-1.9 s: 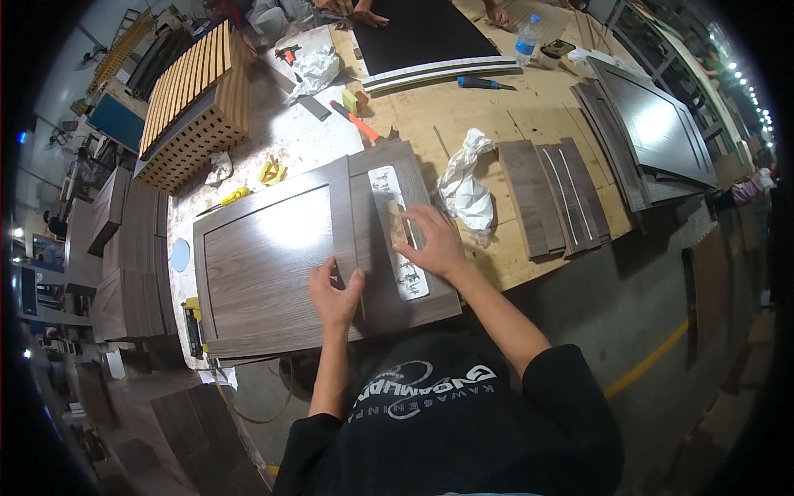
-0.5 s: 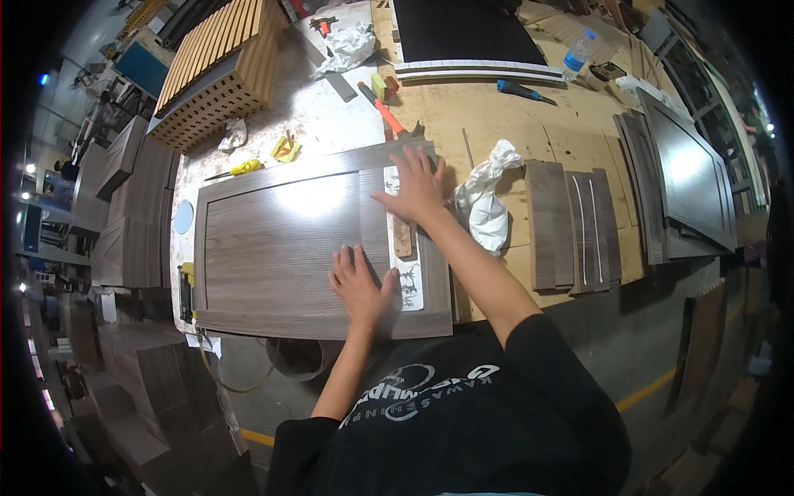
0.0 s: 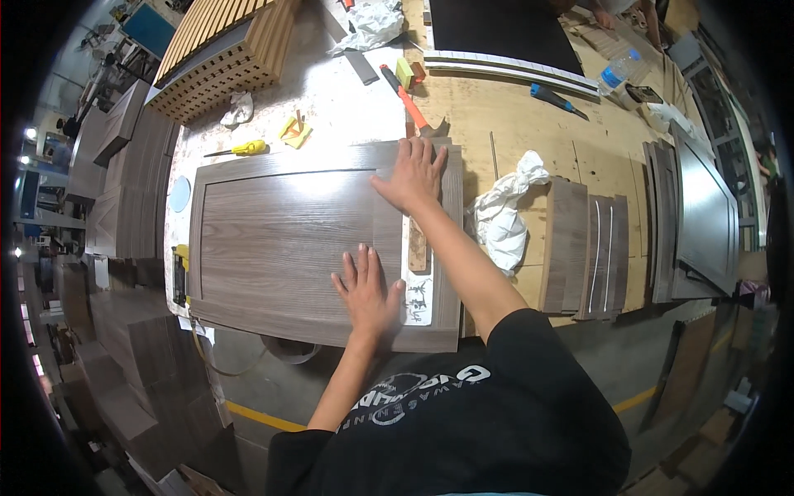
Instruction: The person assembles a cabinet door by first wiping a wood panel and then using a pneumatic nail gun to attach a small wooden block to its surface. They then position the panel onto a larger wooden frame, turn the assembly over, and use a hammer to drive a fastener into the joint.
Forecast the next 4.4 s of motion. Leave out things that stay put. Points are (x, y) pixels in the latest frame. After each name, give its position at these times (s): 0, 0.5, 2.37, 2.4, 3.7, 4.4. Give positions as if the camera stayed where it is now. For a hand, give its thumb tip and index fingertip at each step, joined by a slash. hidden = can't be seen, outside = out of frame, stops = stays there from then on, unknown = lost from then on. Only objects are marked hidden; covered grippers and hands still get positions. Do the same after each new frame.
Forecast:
white spacer jig with wooden handle: (418, 248) (421, 243) (433, 233) (435, 234) (443, 235) (408, 235)
yellow pneumatic nail gun: (180, 275) (180, 275) (180, 275) (180, 275) (148, 266) (335, 158)
left hand: (398, 283)/(369, 252) (402, 301)/(373, 267) (406, 223)/(397, 190) (403, 221)/(394, 189) (154, 269)/(152, 257) (342, 169)/(331, 157)
right hand: (378, 177)/(409, 142) (387, 173)/(410, 142) (406, 302)/(454, 251) (408, 301)/(455, 250) (416, 226)/(465, 181) (387, 227)/(436, 184)

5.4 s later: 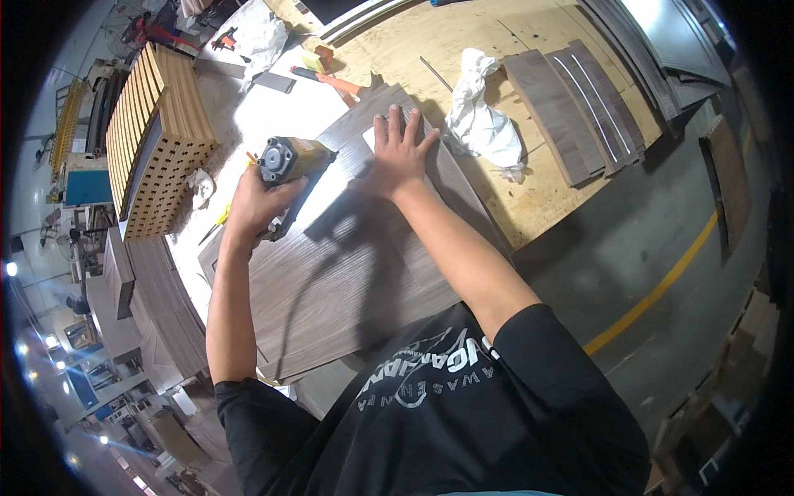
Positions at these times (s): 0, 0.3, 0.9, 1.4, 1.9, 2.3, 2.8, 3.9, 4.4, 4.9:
grey wood-grain cabinet door: (347, 242) (347, 242) (347, 242) (347, 242) (347, 242) (347, 242) (347, 242) (347, 242) (347, 242) (321, 236)
white spacer jig with wooden handle: (404, 192) (405, 195) (401, 196) (401, 195) (402, 194) (410, 201) (415, 200) (434, 174) (444, 149) (430, 106)
yellow pneumatic nail gun: (292, 174) (298, 172) (311, 167) (320, 169) (317, 165) (335, 264) (382, 289) (228, 347) (244, 363) (244, 363)
left hand: (302, 181)/(290, 174) (307, 182)/(297, 175) (319, 177)/(306, 183) (327, 178)/(314, 182) (325, 174)/(310, 178) (344, 285)/(330, 267) (389, 309)/(375, 284) (238, 349)/(227, 341) (256, 314)/(246, 315) (264, 312)/(248, 316)

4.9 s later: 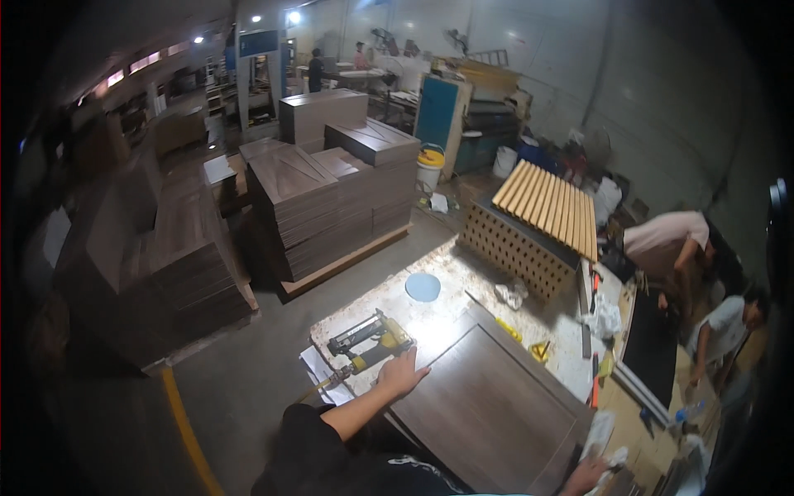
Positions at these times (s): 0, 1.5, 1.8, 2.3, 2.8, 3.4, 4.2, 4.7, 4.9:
grey wood-grain cabinet door: (486, 407) (620, 472) (678, 472) hidden hidden hidden hidden hidden hidden
grey wood-grain cabinet door: hidden (502, 408) (502, 408) (502, 408) (502, 408) (489, 421) (492, 422) (501, 405) (516, 419)
white spacer jig with wooden handle: (595, 446) hidden hidden hidden (559, 479) (308, 391) (321, 369) (371, 315) (391, 295)
left hand: (428, 370)/(412, 347) (537, 469)/(531, 464) (640, 481)/(638, 483) outside outside/(555, 487) (334, 409)/(337, 408) (344, 384)/(346, 383) (390, 346)/(394, 343) (405, 332)/(410, 335)

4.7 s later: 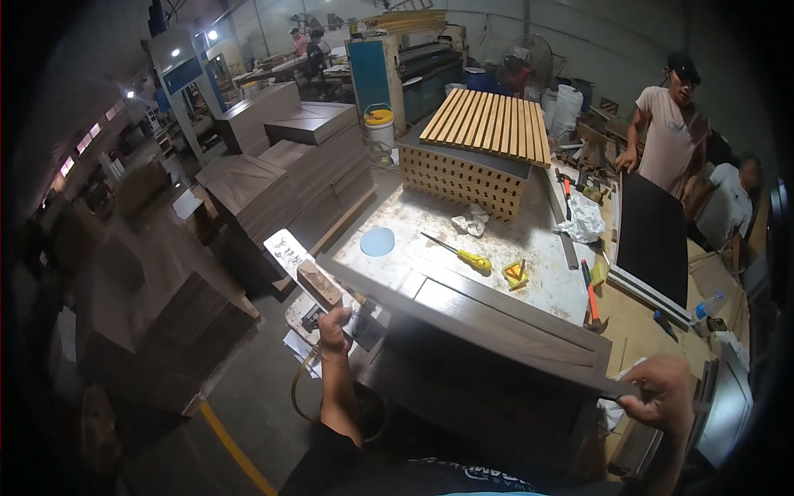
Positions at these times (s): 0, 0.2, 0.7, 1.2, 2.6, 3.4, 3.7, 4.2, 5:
grey wood-grain cabinet door: (478, 341) (501, 352) (510, 329) (488, 370) stops
white spacer jig with wooden handle: (316, 284) (329, 259) (355, 261) (390, 278) (556, 392) (565, 397) (567, 399) (579, 399) (570, 400)
grey wood-grain strip: (657, 437) (657, 437) (657, 437) (657, 437) (657, 437) (647, 435) (648, 438) (558, 399) (547, 392)
left hand: (344, 309)/(347, 305) (354, 291)/(360, 292) (367, 287)/(365, 276) (391, 304)/(388, 302) (554, 404)/(563, 376) (565, 411)/(571, 386) (570, 409)/(571, 380) (552, 413)/(543, 394) (538, 413)/(529, 391)
right hand: (619, 404)/(631, 384) (662, 368)/(696, 351) (616, 380)/(630, 382) (582, 414)/(603, 408) (610, 455)/(626, 452) (625, 469)/(639, 467) (629, 471)/(630, 465) (544, 448)/(552, 426) (557, 401)/(571, 376)

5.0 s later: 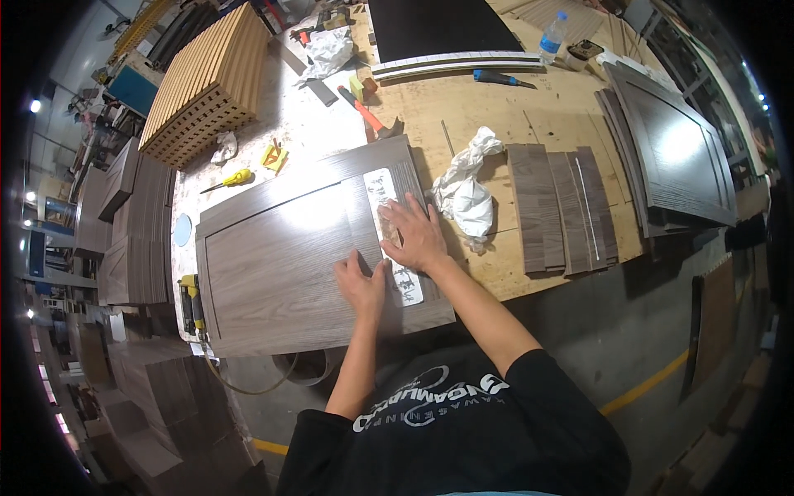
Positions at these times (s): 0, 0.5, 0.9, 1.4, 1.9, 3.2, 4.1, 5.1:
left hand: (383, 264)/(353, 251) (377, 310)/(354, 275) (379, 318)/(352, 269) (381, 322)/(348, 265) (381, 316)/(349, 260) (382, 302)/(364, 304) (381, 300)/(359, 300) (380, 297)/(360, 295)
right hand: (385, 243)/(383, 207) (396, 298)/(407, 238) (395, 311)/(408, 253) (393, 314)/(409, 258) (394, 310)/(408, 253) (396, 300)/(411, 257) stops

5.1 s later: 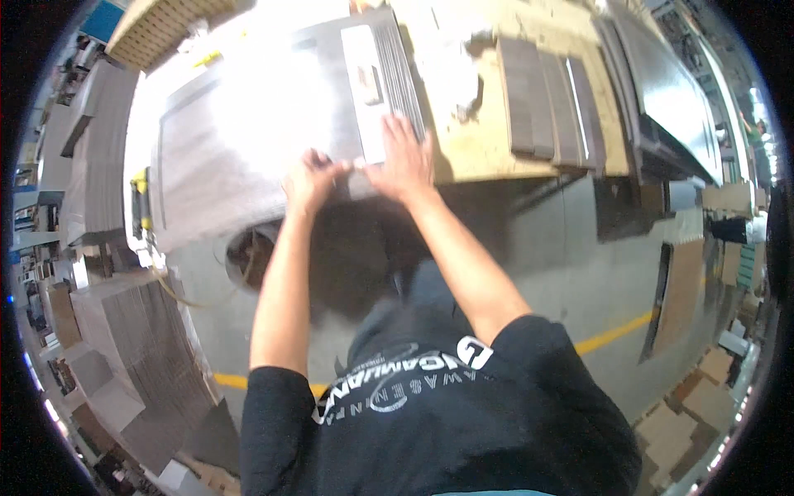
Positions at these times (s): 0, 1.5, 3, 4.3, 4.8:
white spacer jig with wooden handle: (368, 87) (372, 107) (366, 99) (368, 76) (366, 77)
left hand: (345, 166)/(323, 165) (365, 152)/(326, 135) (359, 151)/(321, 132) (399, 335)/(401, 333) (410, 335)/(411, 334)
right hand: (363, 163)/(387, 117) (318, 55)/(343, 24) (454, 27)/(475, 9) (374, 152)/(386, 88) (365, 148)/(383, 88)

